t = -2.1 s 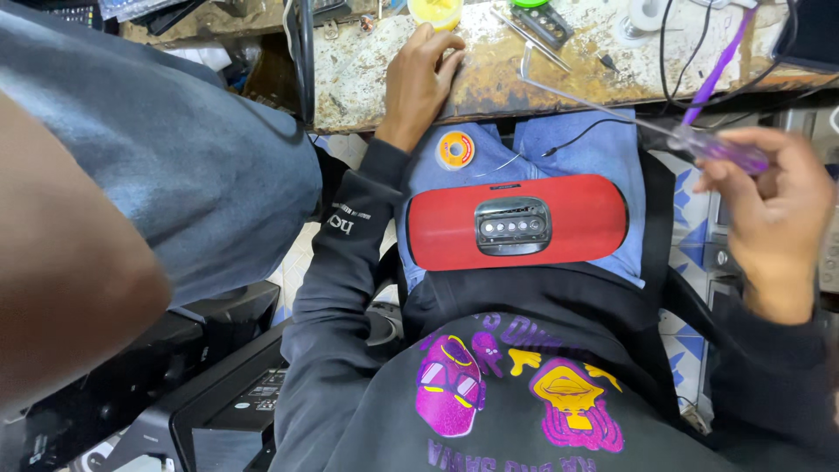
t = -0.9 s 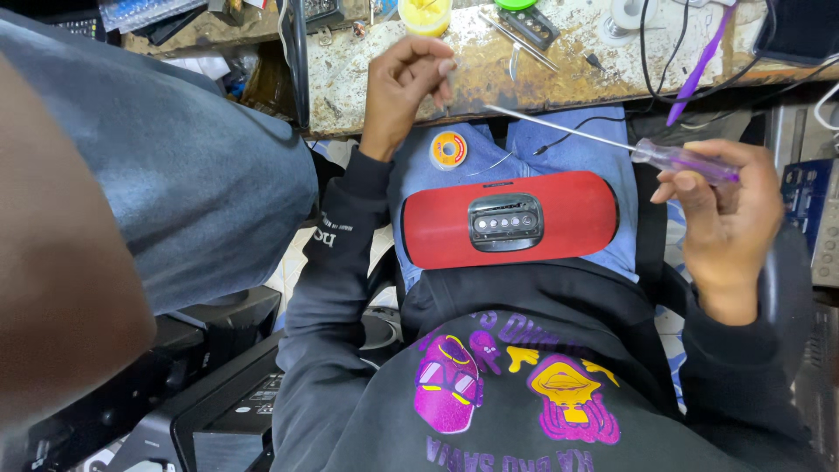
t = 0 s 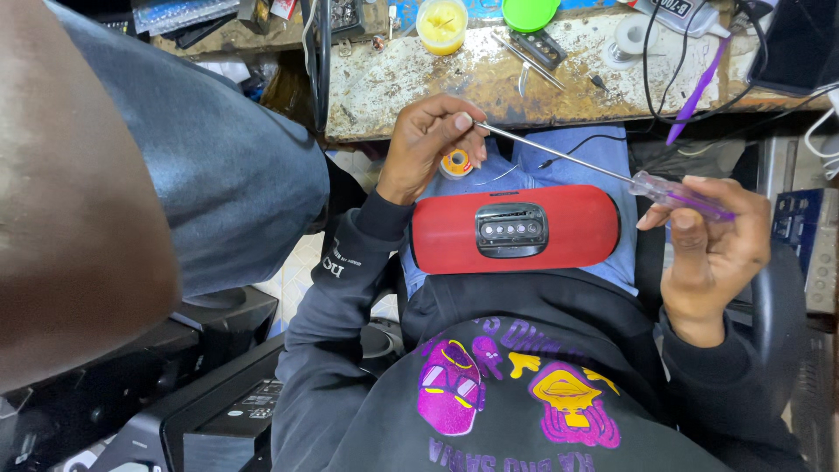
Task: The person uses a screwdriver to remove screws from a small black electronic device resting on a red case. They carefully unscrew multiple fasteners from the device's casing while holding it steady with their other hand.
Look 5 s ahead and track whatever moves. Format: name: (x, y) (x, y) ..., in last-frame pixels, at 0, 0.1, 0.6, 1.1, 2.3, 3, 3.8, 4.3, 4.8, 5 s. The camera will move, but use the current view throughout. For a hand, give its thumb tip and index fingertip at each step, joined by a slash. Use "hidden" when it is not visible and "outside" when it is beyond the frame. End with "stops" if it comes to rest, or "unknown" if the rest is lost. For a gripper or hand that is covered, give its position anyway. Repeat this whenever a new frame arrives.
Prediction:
long screwdriver with purple handle: (636, 182) (636, 182) (636, 182) (637, 182) (632, 185) (619, 186) hidden hidden (673, 276) (662, 267)
left hand: (468, 119)/(481, 119) (467, 120)/(482, 119) (469, 120)/(482, 119) (473, 120)/(484, 121) (466, 108)/(491, 86) (607, 366)/(643, 326) (524, 257)/(517, 203) (522, 249)/(513, 200) (526, 243)/(515, 195) (527, 241)/(516, 194)
right hand: (684, 213)/(697, 190) (683, 213)/(696, 190) (685, 214)/(697, 191) (686, 211)/(699, 188) (668, 209)/(690, 192) (651, 208)/(668, 191) unknown

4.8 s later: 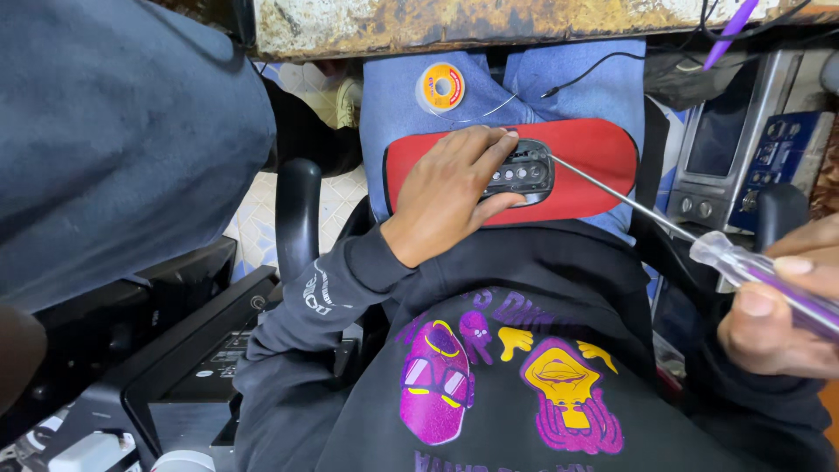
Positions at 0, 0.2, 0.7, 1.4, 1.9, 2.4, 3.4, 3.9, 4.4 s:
long screwdriver with purple handle: (701, 244) (699, 241) (675, 228) (638, 208) (613, 214) (621, 206) (626, 203) (615, 206) (611, 210)
right hand: (768, 284)/(788, 273) (757, 272)/(780, 271) (725, 266)/(763, 249) (647, 253)/(712, 205) (622, 267)/(582, 223) (647, 265)/(626, 213) (608, 253)/(625, 188) (622, 260)/(595, 221) (648, 260)/(579, 243)

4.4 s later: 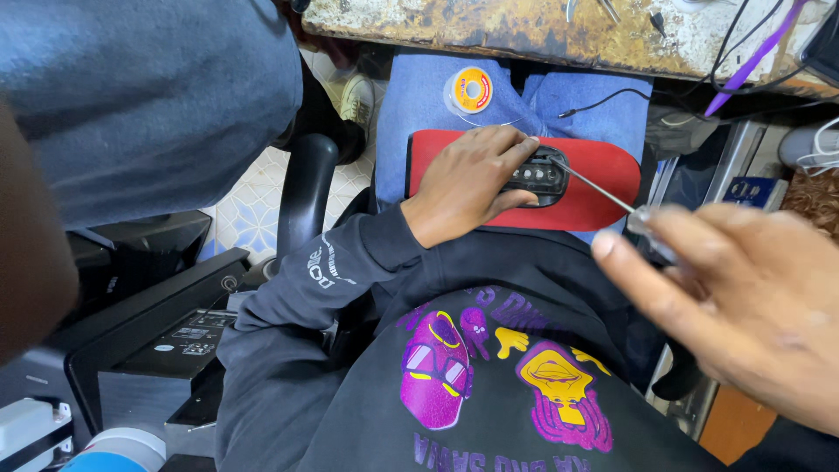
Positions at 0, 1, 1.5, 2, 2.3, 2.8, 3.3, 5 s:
long screwdriver with purple handle: (638, 216) (620, 209) (635, 190) (633, 198) (639, 210) (656, 200) (644, 207) (707, 211)
left hand: (538, 203)/(536, 145) (538, 200)/(536, 143) (537, 197)/(536, 141) (537, 196)/(534, 139) (537, 197)/(535, 138) (536, 199)/(534, 142) (525, 209)/(534, 138) (519, 224)/(506, 144)
right hand: (663, 266)/(607, 242) (623, 252)/(613, 219) (658, 222)/(655, 191) (638, 240)/(637, 208) (616, 245)/(669, 217) (632, 223)/(681, 198) (636, 233)/(658, 210) (665, 213)/(668, 162)

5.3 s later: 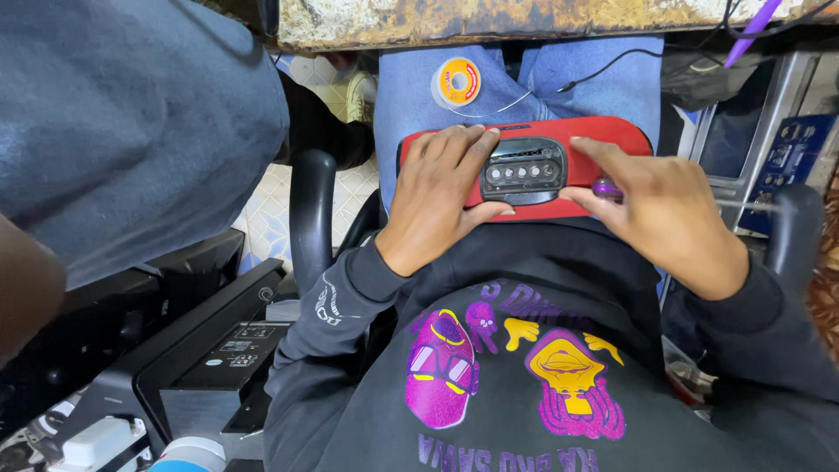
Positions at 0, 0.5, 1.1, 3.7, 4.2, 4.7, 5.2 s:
long screwdriver with purple handle: (608, 190) (597, 184) (595, 180) hidden (772, 203) (764, 209) (751, 203)
left hand: (517, 211)/(496, 132) (518, 210)/(496, 134) (519, 210)/(496, 133) (461, 6)/outside (514, 133)/(525, 132) stops

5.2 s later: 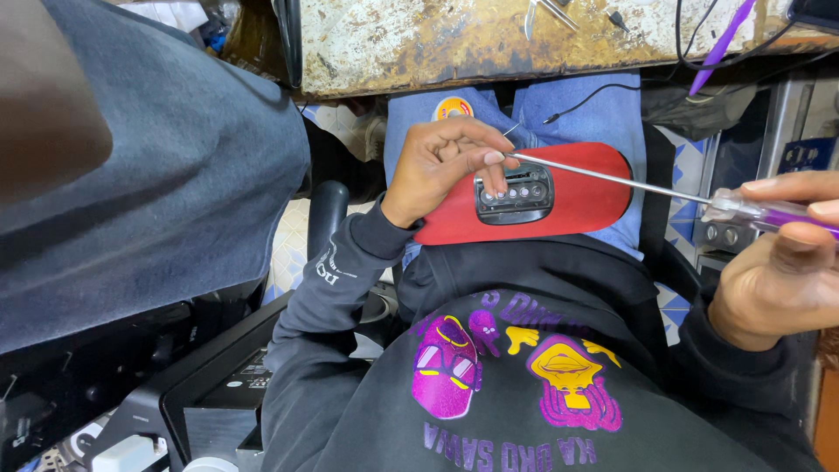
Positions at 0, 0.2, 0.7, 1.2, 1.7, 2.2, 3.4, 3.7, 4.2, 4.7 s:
long screwdriver with purple handle: (713, 203) (700, 205) (741, 212) (750, 226) (693, 218) (679, 208) (625, 222) (609, 209) (651, 186) (666, 180)
left hand: (499, 154)/(509, 152) (497, 154)/(505, 150) (520, 193)/(518, 139) (546, 214)/(529, 138) (544, 199)/(531, 133) stops
right hand: (811, 221)/(811, 209) (777, 230)/(797, 215) (815, 248)/(790, 205) (836, 251)/(796, 220) (753, 230)/(782, 207) (725, 212)/(764, 197) (601, 247)/(656, 217) (649, 244)/(591, 207) (660, 185)/(673, 148) (664, 203)/(687, 139)

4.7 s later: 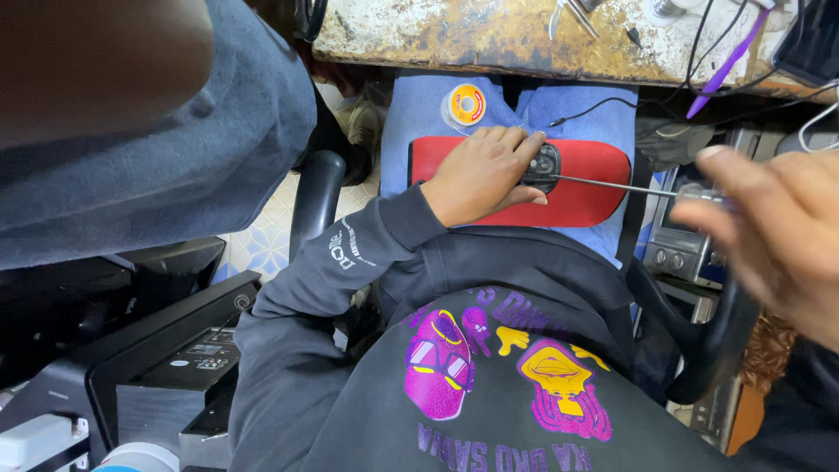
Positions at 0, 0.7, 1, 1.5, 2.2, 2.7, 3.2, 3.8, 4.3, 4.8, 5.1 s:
long screwdriver with purple handle: (682, 195) (671, 204) (661, 206) (657, 211) (683, 195) (658, 206) (603, 205) (579, 195) (618, 202) (625, 198) (616, 198)
right hand: (677, 217)/(708, 159) (688, 211)/(696, 177) (710, 245)/(655, 200) (692, 266)/(642, 218) (710, 192)/(729, 183) (711, 231)/(668, 201) (646, 233)/(616, 216) (612, 231)/(585, 224) (660, 214)/(617, 206) (598, 217)/(666, 185) (656, 209)/(614, 209)

